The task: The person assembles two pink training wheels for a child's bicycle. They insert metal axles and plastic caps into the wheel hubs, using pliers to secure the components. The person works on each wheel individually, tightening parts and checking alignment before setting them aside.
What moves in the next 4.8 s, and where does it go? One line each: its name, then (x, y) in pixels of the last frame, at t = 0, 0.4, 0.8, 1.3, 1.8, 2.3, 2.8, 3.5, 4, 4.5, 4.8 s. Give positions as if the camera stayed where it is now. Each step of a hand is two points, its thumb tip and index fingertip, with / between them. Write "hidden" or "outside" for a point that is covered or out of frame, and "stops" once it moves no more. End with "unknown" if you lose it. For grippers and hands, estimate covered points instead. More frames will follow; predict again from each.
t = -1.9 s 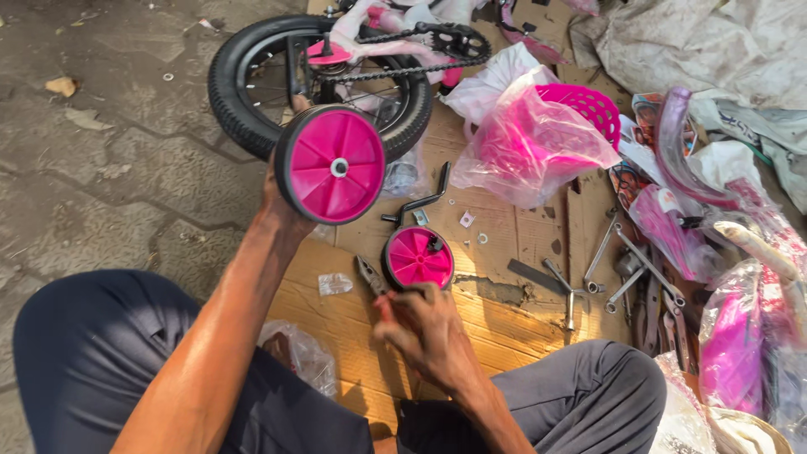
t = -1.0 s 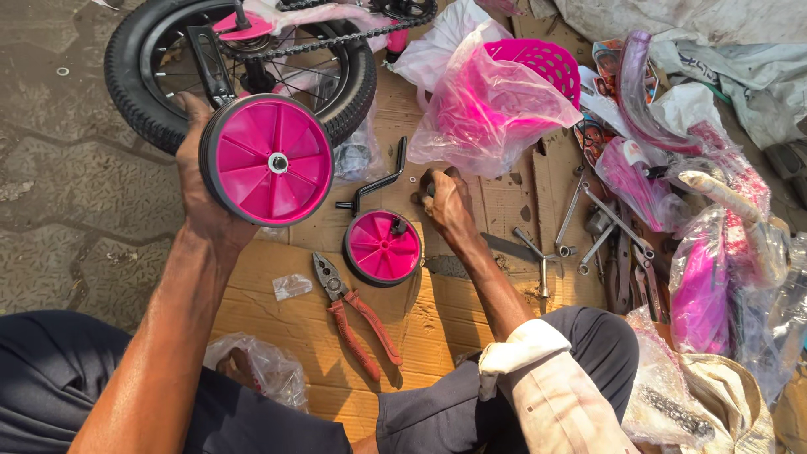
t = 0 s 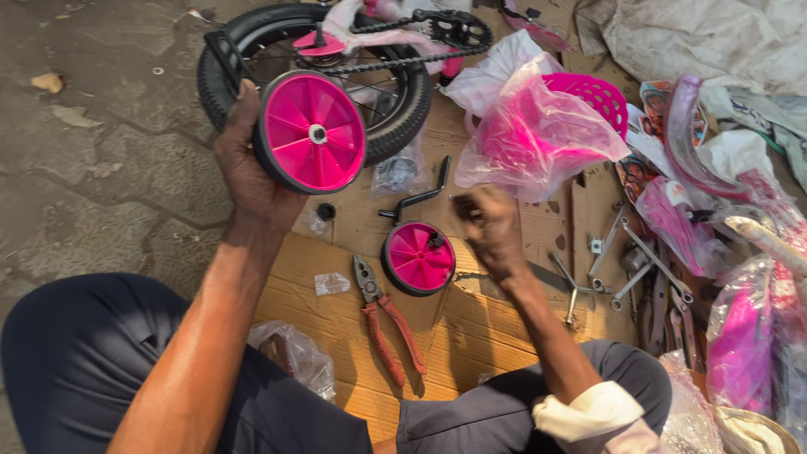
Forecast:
pink training wheel with black tyre: (311, 132) (311, 140) (358, 178) (365, 190) (363, 188) (365, 186) (367, 192) (364, 189) (360, 191) (362, 187) (372, 175)
black bent axle bracket: (227, 61) (228, 59) (300, 86) (303, 100) (305, 97) (304, 89) (306, 88) (306, 93) (303, 96) (311, 98) hidden
black plastic hub cap: (325, 212) (356, 199) (409, 178) (375, 195) (384, 194) (378, 195) (372, 199) (364, 196) (361, 197) (362, 194) (372, 180)
left hand: (236, 85)/(282, 80) (247, 93)/(293, 91) (315, 118)/(354, 123) (339, 129)/(363, 132) (333, 127)/(361, 126) (335, 127)/(359, 131) (350, 135)/(354, 127) (349, 126)/(365, 139) (345, 125)/(363, 139) (334, 117)/(364, 127) (321, 110)/(373, 133)
right hand: (465, 214)/(458, 205) (331, 219)/(329, 203) (416, 191)/(417, 170) (379, 210)/(387, 176) (394, 208)/(400, 180) (388, 208)/(394, 182) (383, 208)/(390, 182) (376, 208)/(379, 178) (376, 206)/(381, 178) (378, 202)/(382, 174) (396, 192)/(398, 154)

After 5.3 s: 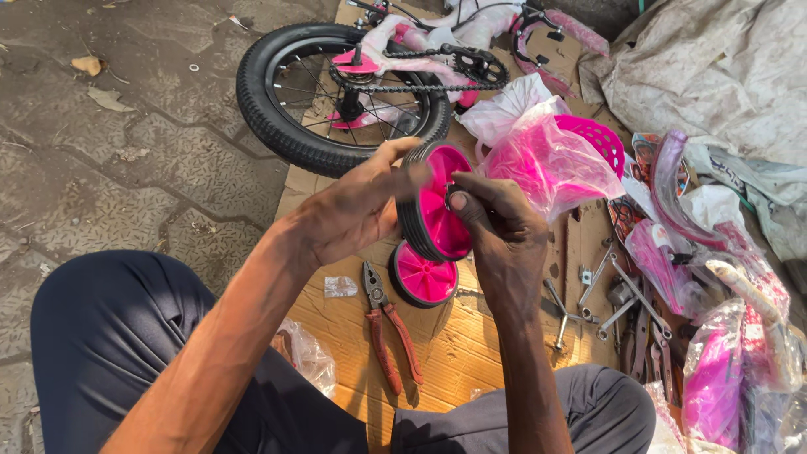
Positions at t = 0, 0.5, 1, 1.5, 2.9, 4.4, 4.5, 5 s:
pink training wheel with black tyre: (436, 202) (435, 181) (431, 178) (430, 181) (424, 173) (432, 181) stops
black plastic hub cap: (454, 195) (460, 183) (447, 191) (444, 189) (438, 189) (443, 202) stops
left hand: (417, 165)/(439, 161) (408, 159)/(431, 152) (424, 216)/(443, 168) (419, 213)/(427, 152) (425, 212)/(432, 169) (450, 218)/(442, 177) (451, 217)/(443, 174) (425, 216)/(432, 173)
right hand: (453, 198)/(456, 176) (455, 202)/(467, 170) (443, 209)/(455, 179) (445, 208)/(453, 172) (440, 209)/(446, 175) (454, 219)/(456, 201) (451, 219)/(454, 205) (431, 226)/(482, 150)

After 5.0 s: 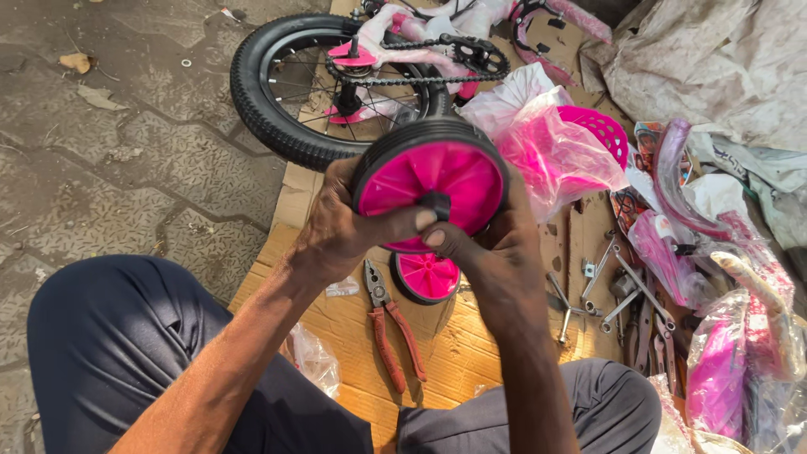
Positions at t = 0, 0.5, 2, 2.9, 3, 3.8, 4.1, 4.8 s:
pink training wheel with black tyre: (430, 185) (439, 195) (408, 190) (425, 190) stops
black bent axle bracket: hidden hidden (373, 247) (396, 244) (397, 243) hidden hidden hidden
black plastic hub cap: (435, 206) (441, 219) (461, 208) (451, 203) (453, 203) (448, 202) (446, 203) (439, 205)
left hand: (423, 220)/(429, 175) (428, 243)/(440, 174) (404, 174)/(405, 186) (404, 200)/(411, 196) (407, 201)/(413, 196) (411, 216)/(422, 189) (417, 221)/(429, 180) (421, 223)/(431, 170)
right hand: (429, 230)/(479, 151) (441, 237)/(478, 178) (464, 221)/(470, 193) (453, 216)/(456, 193) (454, 215)/(459, 195) (453, 219)/(461, 192) (449, 218)/(458, 194) (439, 219)/(445, 196)

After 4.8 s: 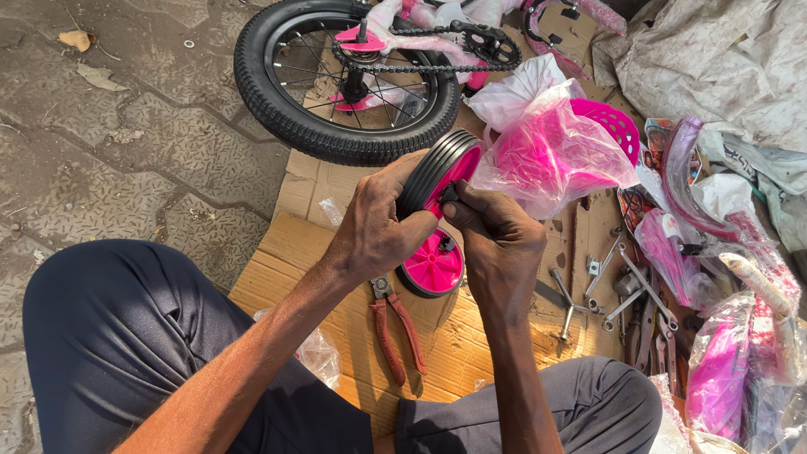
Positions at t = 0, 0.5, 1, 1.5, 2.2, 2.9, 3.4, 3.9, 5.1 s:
pink training wheel with black tyre: (440, 177) (438, 174) (437, 174) (411, 147) (407, 158) (449, 185) (447, 193) (453, 184) (420, 160)
black bent axle bracket: hidden hidden hidden (456, 193) (414, 238) (435, 265) (433, 270) (432, 255) (410, 242)
black plastic hub cap: (449, 194) (445, 191) (445, 192) (418, 152) (414, 160) (452, 187) (452, 192) (458, 185) (418, 160)
red-handled pliers: (390, 310) (390, 310) (390, 310) (390, 310) (443, 319) (500, 267) (487, 255) (479, 249) (468, 269)
left hand: (430, 212)/(443, 158) (456, 211)/(437, 166) (450, 209)/(434, 170) (411, 163)/(405, 127) (407, 163)/(407, 137) (435, 191)/(439, 168) (436, 192)/(441, 170) (433, 179)/(439, 163) (355, 95)/(368, 132)
right hand: (448, 209)/(456, 186) (449, 207)/(453, 184) (449, 207)/(454, 188) (469, 230)/(472, 216) (432, 363)/(437, 313) (478, 285)/(522, 234) (469, 293)/(499, 241) (453, 290)/(485, 241) (438, 309)/(469, 270)

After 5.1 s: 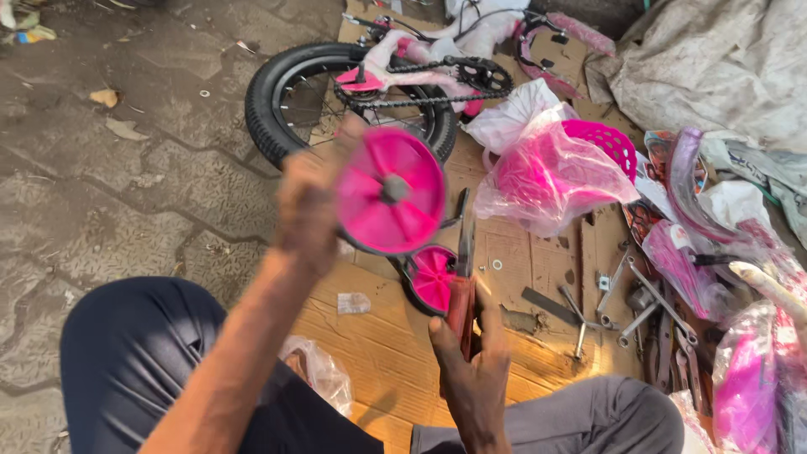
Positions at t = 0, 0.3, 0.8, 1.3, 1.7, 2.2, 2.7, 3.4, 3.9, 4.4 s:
pink training wheel with black tyre: (388, 189) (72, 74) (126, 113) (180, 108) stops
pink training wheel with black tyre: (431, 279) (431, 279) (431, 279) (431, 279) (431, 279) (470, 263) (501, 249) (498, 244) (477, 244) (476, 248)
black bent axle bracket: (403, 262) (194, 105) hidden hidden hidden hidden hidden hidden hidden hidden
black bent axle bracket: (455, 214) (455, 214) (455, 214) (455, 214) (453, 207) (454, 221) (416, 235) (475, 233) (454, 234) (451, 236)
black plastic hub cap: (395, 188) (44, 64) (120, 113) (132, 94) stops
black plastic hub cap: (450, 264) (450, 264) (450, 264) (469, 253) (488, 264) (522, 283) stops
red-handled pliers: (463, 285) (395, 337) (391, 331) stops
left hand: (344, 133)/(359, 164) (13, 82)/(32, 65) (126, 113)/(96, 109) (394, 177)/(389, 184) (409, 258)/(433, 231) (439, 210)/(442, 209) (415, 190)/(414, 199) (444, 254)/(465, 218) (426, 254)/(452, 229) (414, 251)/(428, 248)
right hand: (436, 325)/(465, 286) (402, 374)/(408, 330) (416, 340)/(422, 317) (470, 249)/(475, 240) (513, 262)/(520, 251) (451, 284)/(478, 238) (564, 259)/(492, 225) (549, 253)/(487, 221) (482, 263)/(457, 273) (460, 297)/(504, 210)

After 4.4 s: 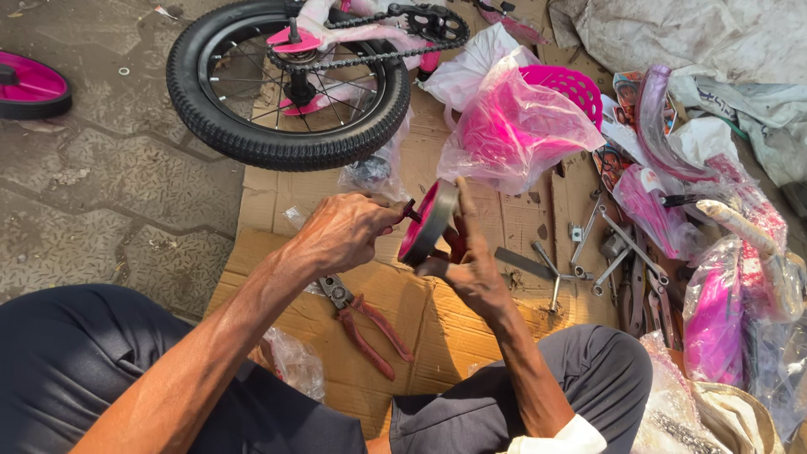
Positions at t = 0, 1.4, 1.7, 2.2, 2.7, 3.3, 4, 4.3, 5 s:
pink training wheel with black tyre: (427, 223) (387, 136) (402, 159) (404, 167) (408, 165) (410, 174) (407, 174) (390, 153) (399, 170)
black bent axle bracket: (406, 212) (327, 202) (342, 202) (355, 198) (358, 190) (360, 200) (359, 198) (349, 237) (305, 206)
silver washer: (467, 227) (467, 227) (467, 227) (467, 216) (467, 206) (414, 179) (412, 176) (397, 150) (399, 180)
left hand: (372, 230)/(388, 226) (370, 180)/(383, 167) (375, 194)/(399, 177) (361, 203)/(390, 189) (373, 190)/(393, 164) (363, 209)/(401, 181) (375, 201)/(396, 188) (387, 205)/(375, 183) (391, 212)/(392, 168)
right hand: (420, 275)/(462, 179) (496, 207)/(480, 209) (479, 230)/(471, 224) (484, 232)/(466, 224) (467, 208)/(469, 208) (421, 199)/(428, 185) (461, 189)/(458, 181) (462, 229)/(463, 230) (466, 210)/(460, 205)

